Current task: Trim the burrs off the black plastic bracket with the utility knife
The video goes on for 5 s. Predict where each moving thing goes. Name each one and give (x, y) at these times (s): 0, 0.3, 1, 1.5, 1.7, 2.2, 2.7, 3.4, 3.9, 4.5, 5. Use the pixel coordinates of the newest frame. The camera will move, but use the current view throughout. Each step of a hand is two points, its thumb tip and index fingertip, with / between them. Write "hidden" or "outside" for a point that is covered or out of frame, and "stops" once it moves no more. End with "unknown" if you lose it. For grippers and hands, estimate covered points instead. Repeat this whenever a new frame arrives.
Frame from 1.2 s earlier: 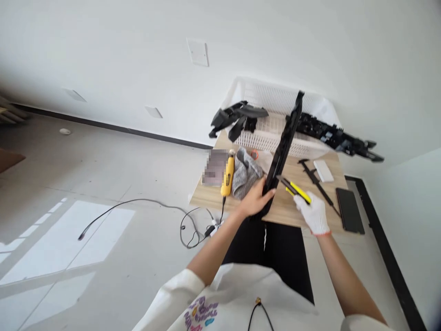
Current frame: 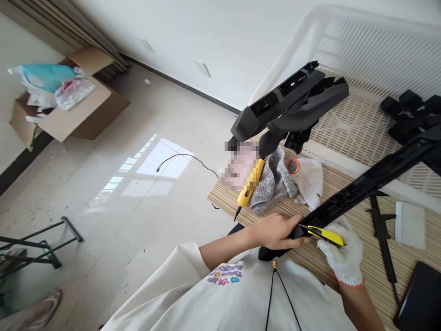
long black plastic bracket: (358, 190) (361, 168) (362, 159) (365, 157) (366, 156) (364, 159) (363, 158) (350, 175) (349, 174) (340, 176) (341, 172)
yellow and black utility knife: (322, 234) (343, 225) (345, 222) (345, 220) (345, 219) (337, 224) (336, 225) (340, 231) (338, 222) (341, 223) (338, 218)
left hand: (310, 245)/(299, 231) (313, 229)/(303, 214) (306, 219)/(298, 206) (308, 217)/(301, 205) (307, 217)/(301, 205) (307, 218)/(299, 205) (309, 218)/(302, 205) (311, 215)/(307, 204) (312, 216)/(308, 205) (309, 216)/(306, 204) (308, 214)/(300, 200)
right hand: (319, 239)/(318, 235) (335, 234)/(332, 224) (339, 233)/(337, 220) unknown

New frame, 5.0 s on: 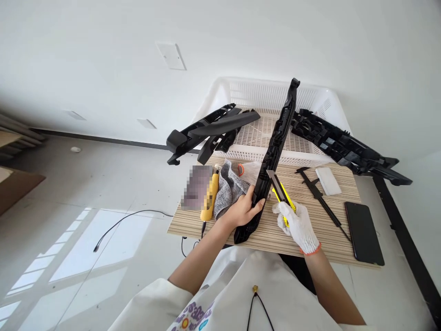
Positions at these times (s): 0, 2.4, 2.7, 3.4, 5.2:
long black plastic bracket: (271, 160) (270, 166) (261, 173) (261, 178) (276, 167)
yellow and black utility knife: (281, 191) hidden hidden (325, 249) hidden
left hand: (264, 200)/(258, 194) (259, 203)/(258, 198) (256, 206)/(253, 199) (258, 202)/(253, 197) (267, 202)/(261, 199)

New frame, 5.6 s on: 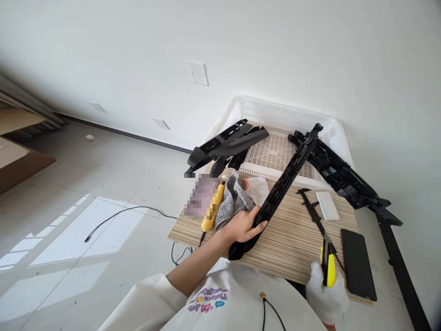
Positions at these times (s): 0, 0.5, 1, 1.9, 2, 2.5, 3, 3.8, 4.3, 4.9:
long black plastic bracket: (278, 193) (277, 192) (279, 184) (273, 192) (275, 191) (278, 185) (278, 184) (284, 186) (282, 182) (297, 184)
yellow and black utility knife: (328, 260) (324, 262) (300, 239) (290, 222) (291, 223) (291, 219) (291, 216) (286, 218) (285, 214) (284, 213)
left hand: (265, 221)/(260, 218) (264, 220)/(260, 216) (267, 218)/(263, 214) (267, 220)/(263, 217) (268, 221)/(264, 217) (269, 222)/(266, 211) (267, 221)/(266, 198) (256, 220)/(266, 197) (264, 218)/(266, 200) (197, 194)/(190, 184)
right hand: (314, 262)/(328, 260) (312, 260)/(319, 261) (298, 249)/(296, 251) (292, 234)/(291, 232) (291, 233)/(289, 231) (290, 228)/(289, 219) (291, 222)/(295, 219) (287, 228)/(291, 234) (286, 224)/(286, 228) (283, 221)/(285, 227)

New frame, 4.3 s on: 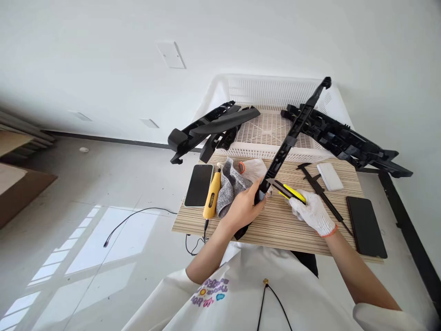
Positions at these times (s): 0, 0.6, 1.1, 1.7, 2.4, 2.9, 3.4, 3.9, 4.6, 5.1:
long black plastic bracket: (280, 158) (296, 157) (296, 157) (279, 163) (268, 160) (266, 161) (267, 159) (269, 158) (269, 158) (273, 161)
left hand: (265, 196)/(266, 178) (194, 182)/(187, 175) (189, 176)/(188, 174) (258, 200)/(261, 190) (267, 203)/(264, 184) (273, 209)/(265, 184) (267, 202)/(263, 184) (267, 200)/(262, 183) (267, 194)/(270, 186) (267, 201)/(267, 178)

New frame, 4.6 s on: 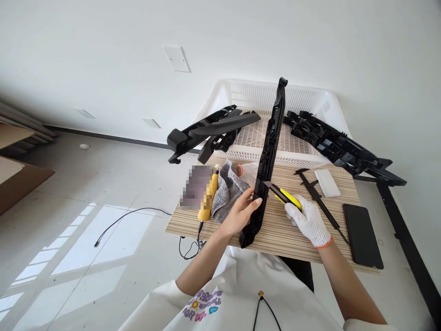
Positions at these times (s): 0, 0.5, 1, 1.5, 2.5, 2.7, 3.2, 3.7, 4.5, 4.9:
long black plastic bracket: (266, 162) (270, 165) (274, 167) (272, 169) (274, 168) stops
yellow and black utility knife: (284, 195) (285, 196) (286, 200) (287, 200) (287, 199) (287, 199) (287, 200) (288, 200) (289, 200) (293, 202)
left hand: (263, 198)/(266, 190) (262, 205)/(264, 182) (266, 208)/(264, 182) (262, 207)/(265, 186) stops
right hand: (286, 204)/(286, 207) (286, 203)/(285, 204) (287, 205)/(291, 212) stops

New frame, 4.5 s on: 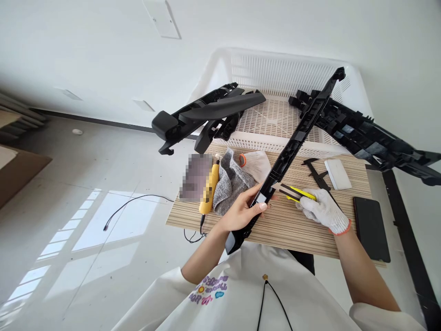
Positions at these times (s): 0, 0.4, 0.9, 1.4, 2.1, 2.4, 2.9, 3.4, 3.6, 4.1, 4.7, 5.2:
long black plastic bracket: (285, 159) (285, 158) (284, 158) (284, 157) (284, 157) (285, 158) (286, 159) (278, 170) (275, 174) (265, 160) (259, 158) (260, 154)
yellow and black utility knife: (296, 193) (300, 195) (298, 194) (297, 193) (296, 193) (296, 193) (294, 192) (291, 191) (289, 194) (310, 180) (283, 191) (288, 195)

